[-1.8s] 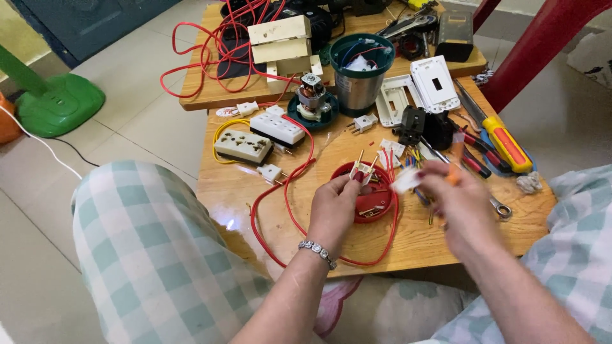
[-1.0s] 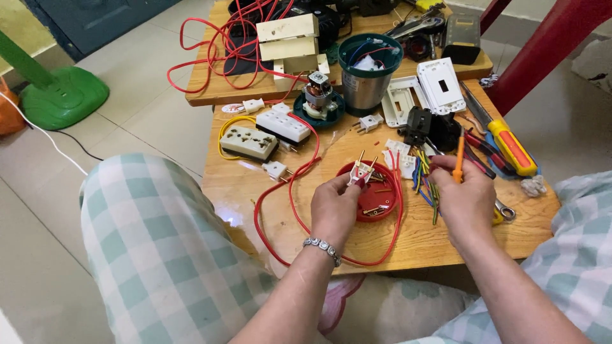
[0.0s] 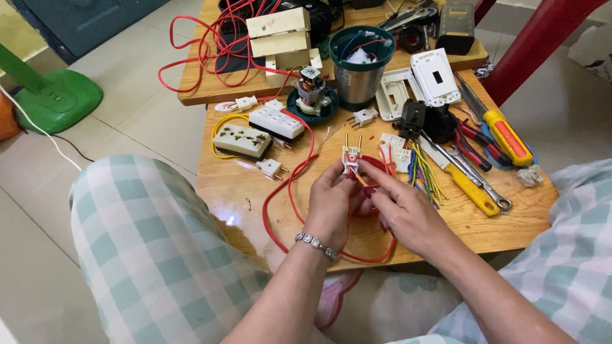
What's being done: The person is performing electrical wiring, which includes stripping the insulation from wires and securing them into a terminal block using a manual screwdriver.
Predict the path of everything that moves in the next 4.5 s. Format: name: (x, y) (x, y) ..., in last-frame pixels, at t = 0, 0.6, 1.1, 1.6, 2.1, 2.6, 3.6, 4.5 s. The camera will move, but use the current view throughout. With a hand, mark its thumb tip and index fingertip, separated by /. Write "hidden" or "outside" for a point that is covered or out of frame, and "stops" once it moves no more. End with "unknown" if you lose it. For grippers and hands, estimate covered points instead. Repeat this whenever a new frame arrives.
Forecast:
red electrical cable: (286, 251) (286, 251) (284, 249) (280, 251) (276, 252) (277, 252) (271, 267) (276, 261)
brass plug pin: (346, 141) (342, 143) (327, 143) (322, 154) (317, 165) (309, 177) (321, 173) (307, 181)
brass plug pin: (361, 142) (352, 142) (340, 142) (342, 151) hidden hidden hidden hidden
left hand: (352, 183)/(346, 162) (346, 171)/(347, 163) (328, 154)/(334, 147) (332, 150)/(333, 156) (334, 163)/(336, 156) (320, 172)/(330, 173) (329, 176)/(339, 177) (316, 180)/(326, 181)
right hand: (379, 199)/(362, 167) (377, 196)/(358, 166) (371, 202)/(356, 163) (371, 209)/(348, 177) (363, 215)/(344, 184) (355, 221)/(334, 190) (364, 221)/(346, 202) (344, 227)/(332, 201)

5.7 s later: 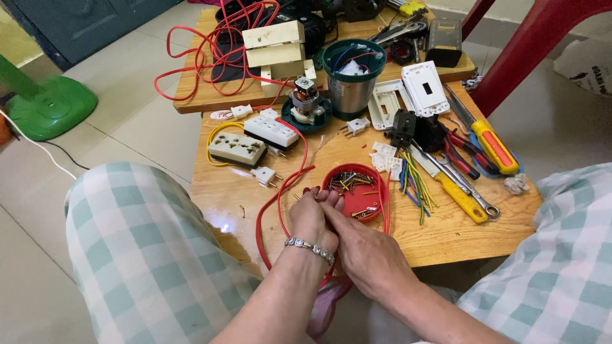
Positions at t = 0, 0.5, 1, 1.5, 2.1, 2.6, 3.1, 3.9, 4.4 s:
small orange screwdriver: hidden hidden hidden (397, 183) (397, 184) (398, 182) (400, 209) (446, 187) (430, 173)
white plug body half: hidden hidden hidden hidden (364, 200) (364, 202) (369, 195) (417, 178) (397, 167)
red electrical cable: (269, 267) (268, 270) (269, 273) (268, 282) (266, 279) (262, 278) (272, 279) stops
brass plug pin: (296, 197) (295, 186) (301, 185) (353, 185) hidden hidden (342, 177) (345, 174) (337, 174)
left hand: (309, 192)/(318, 188) (306, 184)/(314, 182) (311, 182)/(320, 181) (365, 196)/(372, 193) (374, 215)/(365, 196) (375, 216)/(363, 196) (358, 181)/(368, 192) (347, 193)/(346, 176) (345, 188)/(343, 182)
right hand: (337, 238)/(324, 203) (396, 218)/(373, 194) (394, 225)/(369, 206) (386, 189)/(379, 191) (374, 194)/(375, 194) (374, 193)/(378, 191) (377, 189)/(372, 188) (429, 176)/(430, 174) (414, 175)/(417, 167)

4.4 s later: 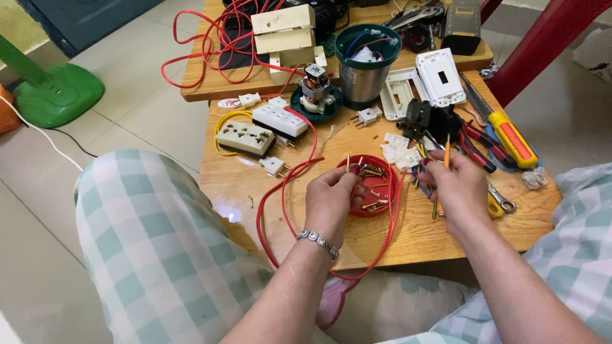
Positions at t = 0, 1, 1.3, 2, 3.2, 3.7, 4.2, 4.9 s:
small orange screwdriver: (446, 164) (418, 176) (420, 173) (386, 182) (403, 205) (402, 204) (386, 191) (385, 190)
white plug body half: (410, 158) (403, 168) (401, 182) hidden (408, 177) stops
red electrical cable: (276, 266) (277, 263) (279, 258) (278, 252) (276, 253) (275, 255) (275, 255) (276, 259)
brass plug pin: (348, 163) (345, 159) (343, 159) (342, 152) (349, 154) stops
brass plug pin: (361, 162) (351, 160) (350, 159) (352, 151) (363, 158) stops
left hand: (356, 177)/(354, 172) (352, 183)/(345, 164) (347, 178)/(340, 167) (349, 168)/(348, 166) (356, 169)/(359, 173) (362, 172)/(363, 175) (362, 173)/(363, 178) (363, 174)/(365, 182)
right hand: (429, 165)/(432, 157) (400, 194)/(405, 184) (412, 187)/(410, 178) (399, 198)/(387, 180) (400, 195)/(385, 186) (396, 194)/(383, 187) (399, 202)/(387, 187) (396, 206)/(387, 195)

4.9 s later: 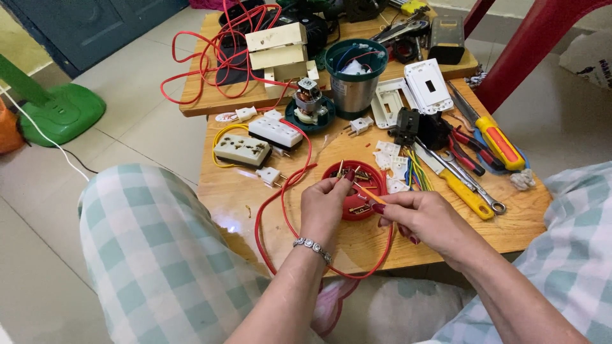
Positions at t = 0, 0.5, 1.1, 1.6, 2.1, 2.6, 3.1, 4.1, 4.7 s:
small orange screwdriver: (377, 199) (385, 200) (379, 198) (384, 200) (377, 197) (375, 198) (373, 198) (408, 208) (398, 202)
red electrical cable: (273, 271) (272, 273) (272, 272) (272, 272) (271, 273) (272, 273) (274, 274) (257, 274) (270, 270)
brass plug pin: (340, 168) (334, 171) (325, 170) (327, 170) (329, 170) (331, 171) (332, 172) (340, 179) (349, 172)
left hand: (354, 183)/(357, 191) (353, 182)/(357, 191) (350, 179)/(351, 189) (351, 177)/(350, 189) (354, 180)/(353, 190) (356, 180)/(356, 186) (354, 181)/(359, 192) (350, 200)/(350, 196) (339, 183)/(342, 180)
right hand: (387, 214)/(379, 203) (388, 215)/(382, 194) (389, 212)/(386, 201) (384, 213)/(387, 198) (390, 210)/(384, 206) (391, 204)/(381, 214) (385, 211)/(371, 210) (407, 200)/(394, 205) (395, 210)/(389, 214)

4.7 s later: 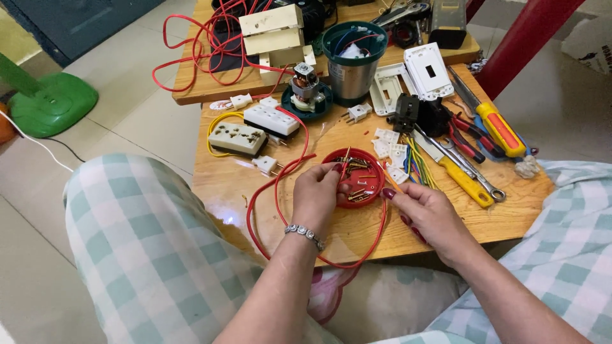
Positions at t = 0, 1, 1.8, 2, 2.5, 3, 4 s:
small orange screwdriver: (396, 187) (376, 185) (376, 185) (377, 186) (376, 188) (388, 201) (372, 193)
left hand: (336, 169)/(339, 166) (337, 172)/(340, 168) (354, 174)/(354, 164) (350, 172)/(347, 166) (344, 171)/(344, 168) (350, 178)/(348, 172) (351, 177)/(350, 173)
right hand: (393, 196)/(387, 199) (385, 194)/(377, 190) (387, 191)/(378, 192) (386, 190)/(378, 191) (384, 191)/(375, 193) (387, 188)/(378, 203) (379, 206)/(375, 194)

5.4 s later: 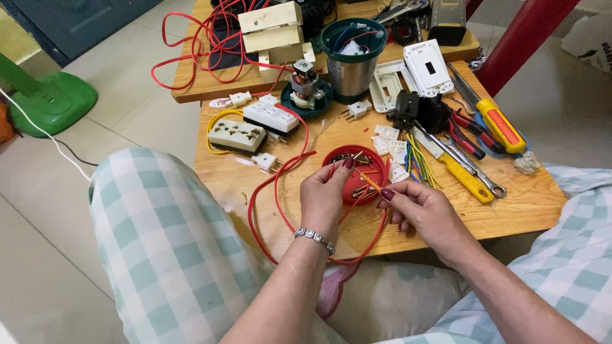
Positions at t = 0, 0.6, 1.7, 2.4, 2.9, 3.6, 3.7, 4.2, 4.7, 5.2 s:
small orange screwdriver: (375, 185) (379, 189) (379, 189) (380, 189) (376, 185) (377, 187) (376, 186) (376, 188) (378, 189) (408, 189)
red electrical cable: (272, 260) (271, 259) (271, 260) (271, 261) (275, 258) (277, 261) (277, 260) (278, 258) (277, 259) (258, 250)
brass plug pin: (336, 166) (335, 163) hidden hidden (348, 163) (347, 161) (347, 161) (343, 164) stops
left hand: (353, 168)/(350, 165) (351, 168)/(349, 166) (353, 170)/(350, 167) (356, 172)/(354, 171) (360, 168)/(357, 169) (355, 170)/(354, 170) (354, 171)/(353, 170) (358, 170)/(357, 172) (353, 171)/(354, 173) (350, 184)/(350, 180)
right hand: (387, 193)/(382, 194) (385, 203)/(385, 197) (385, 201)/(383, 193) (384, 202)/(380, 199) (394, 191)/(384, 206) (391, 192)/(380, 205) (391, 193)/(380, 204) (391, 194)/(381, 208) (390, 190)/(380, 206) (410, 174)/(397, 188)

